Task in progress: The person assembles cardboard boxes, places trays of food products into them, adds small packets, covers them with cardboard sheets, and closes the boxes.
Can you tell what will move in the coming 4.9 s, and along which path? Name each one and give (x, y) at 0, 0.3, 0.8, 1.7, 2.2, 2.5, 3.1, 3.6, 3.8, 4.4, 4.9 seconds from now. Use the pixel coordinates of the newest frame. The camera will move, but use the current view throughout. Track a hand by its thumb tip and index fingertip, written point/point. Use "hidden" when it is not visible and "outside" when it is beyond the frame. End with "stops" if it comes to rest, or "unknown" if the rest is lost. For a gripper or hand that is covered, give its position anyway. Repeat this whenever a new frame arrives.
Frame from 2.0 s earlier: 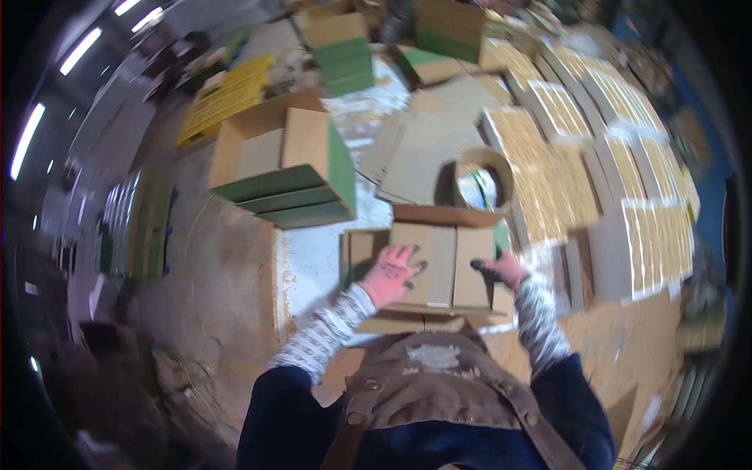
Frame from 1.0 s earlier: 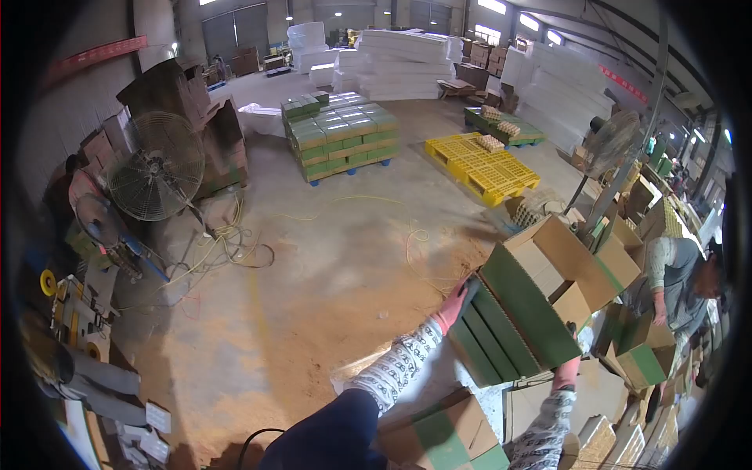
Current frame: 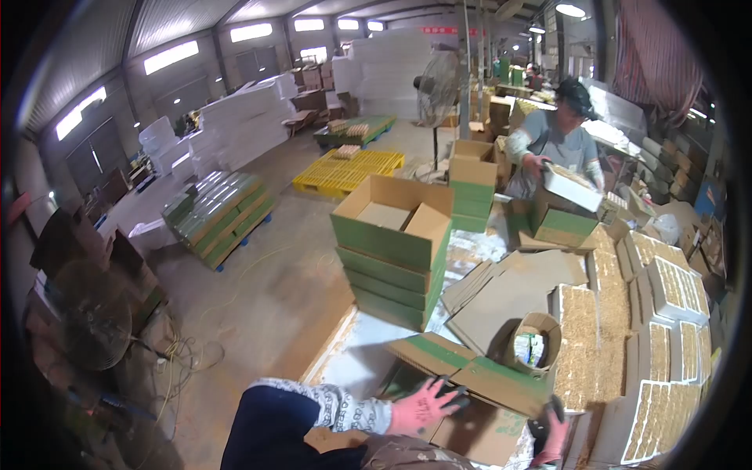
green and brown cardboard box: (472, 374) (480, 389) (496, 418) (478, 397) (492, 394) (462, 395) (455, 393) (434, 368) (476, 393) stops
white foam tray of food: (576, 376) (576, 376) (576, 376) (576, 376) (576, 376) (576, 376) (602, 360) (504, 376) (484, 388) (478, 394) (478, 394)
flat cardboard sheet: (499, 311) (499, 311) (499, 311) (499, 311) (499, 311) (499, 311) (499, 311) (499, 311) (499, 311) (499, 311) (514, 298)
small printed packet: hidden hidden hidden hidden hidden hidden hidden hidden hidden (524, 343) (562, 327)
left hand: (432, 421)/(466, 403) (405, 376)/(424, 357) (426, 415)/(439, 403) (431, 393)/(438, 343) (420, 368)/(428, 359) (422, 358)/(424, 343) (414, 356)/(411, 346) (436, 356)/(438, 347) (446, 367)/(446, 353) (469, 323)/(461, 297) (473, 309)/(475, 292)
right hand: (548, 407)/(556, 394) (567, 414)/(559, 413) (565, 402)/(588, 393) (491, 378)/(485, 365) (503, 437)/(525, 422) (552, 411)/(569, 414) (603, 393)/(621, 390) (531, 400)/(553, 378) (503, 417)/(532, 396) (522, 344)/(534, 338) (568, 339)/(570, 320)

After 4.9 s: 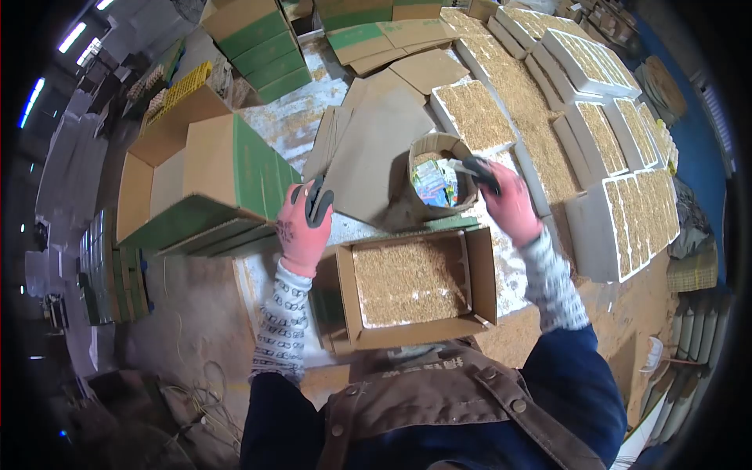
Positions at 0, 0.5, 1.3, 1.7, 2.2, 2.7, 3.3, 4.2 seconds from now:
green and brown cardboard box: (414, 288) (415, 292) (390, 212) (171, 142) (152, 162) stops
green and brown cardboard box: (327, 294) (327, 294) (327, 294) (327, 294) (327, 294) (476, 278) (520, 305) (472, 303)
flat cardboard sheet: (374, 159) (415, 285) hidden hidden hidden hidden hidden hidden
left hand: (330, 205)/(316, 184) (393, 331)/(403, 314) (279, 269)/(289, 244) (135, 255)/(139, 229) (266, 288)/(244, 286) (428, 354)/(409, 305) (430, 321)/(422, 296) (401, 308)/(379, 276)
right hand: (486, 181)/(476, 157) (454, 303)/(436, 283) (481, 215)/(465, 197) (250, 107)/(258, 87) (441, 227)/(460, 199) (528, 282)/(534, 274) (565, 245)/(585, 223) (506, 288)/(521, 285)

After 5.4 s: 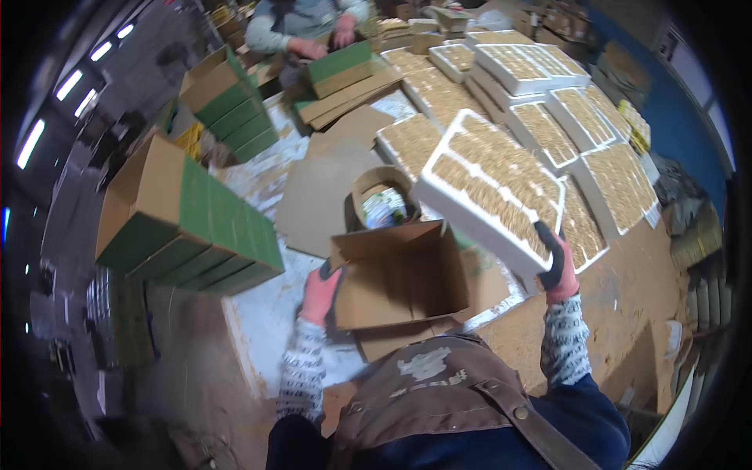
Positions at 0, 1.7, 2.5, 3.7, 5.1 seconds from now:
green and brown cardboard box: (397, 276) (383, 287) (395, 292) (126, 191) (122, 186)
green and brown cardboard box: (482, 282) (482, 282) (482, 282) (482, 282) (409, 323)
white foam tray of food: (491, 190) (378, 286) hidden hidden hidden
flat cardboard sheet: (320, 200) (323, 211) (388, 294) hidden hidden
left hand: (340, 269)/(338, 266) (312, 239)/(287, 216) (361, 308)/(368, 288) (117, 266)/(116, 254) (382, 318)/(364, 298)
right hand: (534, 245)/(535, 223) (417, 294)/(400, 281) (454, 258)/(451, 248) (170, 165)/(185, 154) (483, 256)/(484, 227)

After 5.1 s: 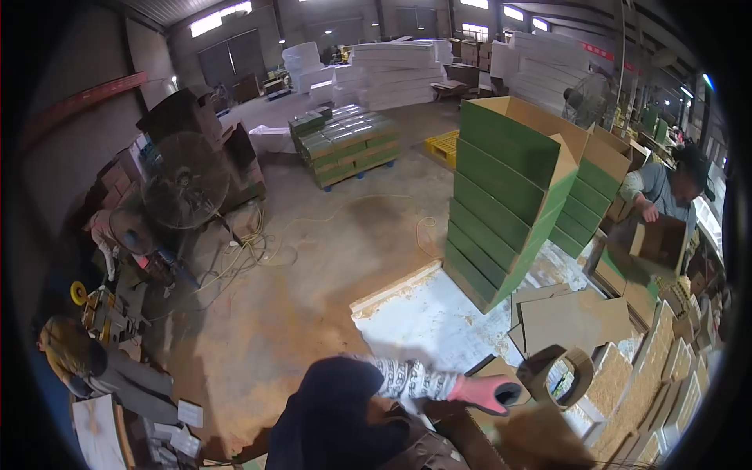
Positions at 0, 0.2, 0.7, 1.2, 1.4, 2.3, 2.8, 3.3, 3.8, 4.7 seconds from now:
green and brown cardboard box: (517, 435) (513, 416) (494, 424) (484, 410) (487, 406) (468, 389) (474, 438) (450, 447) (450, 447) (490, 422)
white foam tray of food: outside outside outside outside outside (543, 419) (513, 417) (513, 417) (513, 417) hidden
flat cardboard sheet: (564, 323) (564, 323) (564, 323) (564, 323) (564, 323) (564, 323) (564, 323) (557, 325) (556, 397) (499, 427)
small printed packet: hidden hidden hidden hidden hidden hidden hidden (581, 366) (566, 458) hidden
left hand: (512, 414)/(518, 394) (482, 437)/(497, 421) (489, 404)/(500, 371) (501, 374)/(510, 358) (505, 372)/(507, 360) (508, 378)/(511, 367) (510, 374)/(518, 358) (535, 317)/(536, 294) (517, 389)/(527, 391) (480, 403)/(490, 382)
right hand: (574, 460)/(591, 451) (512, 434)/(528, 414) (544, 441)/(576, 436) outside outside (545, 455)/(562, 447) (572, 395)/(578, 400) (584, 370)/(585, 367) (557, 458)/(578, 441) (521, 444)/(521, 447)

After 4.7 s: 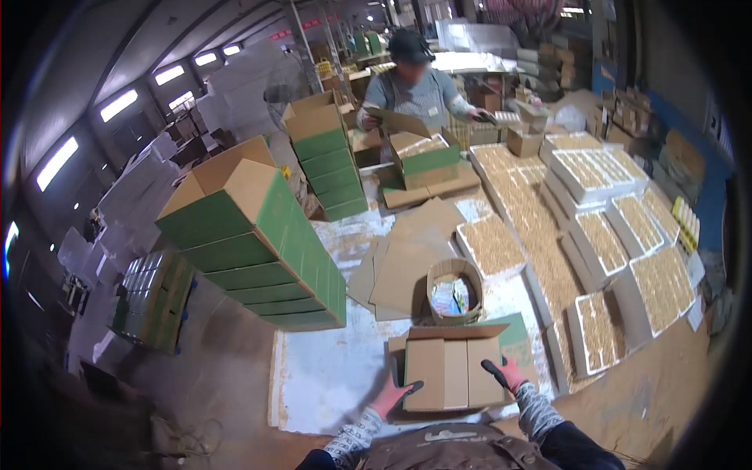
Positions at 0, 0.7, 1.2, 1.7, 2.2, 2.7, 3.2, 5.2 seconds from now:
green and brown cardboard box: (452, 370) (321, 116) (229, 155) (226, 159) (205, 168) (201, 170) (208, 169) (208, 169)
green and brown cardboard box: (512, 337) (512, 337) (512, 337) (512, 337) (512, 337) (512, 337) (458, 371) (462, 362)
left hand: (418, 383)/(406, 364) (164, 252)/(167, 240) (181, 243)/(178, 236) (176, 249)/(176, 243) (183, 249)/(186, 238) (183, 247)/(173, 241) (409, 419)/(388, 389) (385, 369)/(385, 355)
right hand: (484, 364)/(492, 358) (376, 152)/(368, 147) (287, 151)/(288, 139) (262, 197)/(259, 181) (244, 195)/(239, 176) (239, 202)/(245, 165) (521, 394)/(533, 386) (512, 396)/(527, 380)

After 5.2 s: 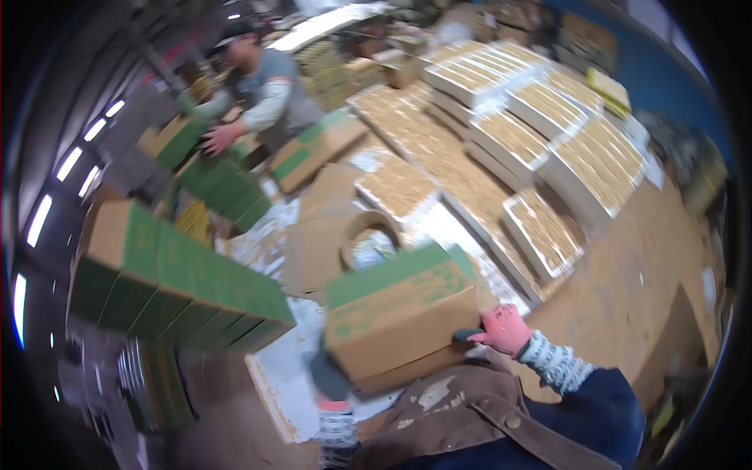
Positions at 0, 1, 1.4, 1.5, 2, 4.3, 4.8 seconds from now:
green and brown cardboard box: (402, 320) (404, 309) (339, 329) (341, 325) (392, 306) (395, 334) (305, 280)
white foam tray of food: (542, 233) (488, 247) (392, 298) (393, 299) (397, 307) hidden hidden
flat cardboard sheet: (323, 247) (323, 247) (323, 247) (323, 247) (323, 247) (323, 247) (363, 218)
left hand: (336, 355)/(331, 341) (349, 312)/(346, 309) (344, 320)/(342, 312) (350, 324)/(340, 316) (361, 321)/(350, 309) (385, 363)/(379, 339) (251, 334)/(261, 319)
right hand: (466, 337)/(479, 314) (536, 271)/(532, 259) (431, 278)/(429, 252) (428, 278)/(428, 250) (445, 298)/(438, 272) (428, 316)/(440, 294) (413, 246)/(401, 234)

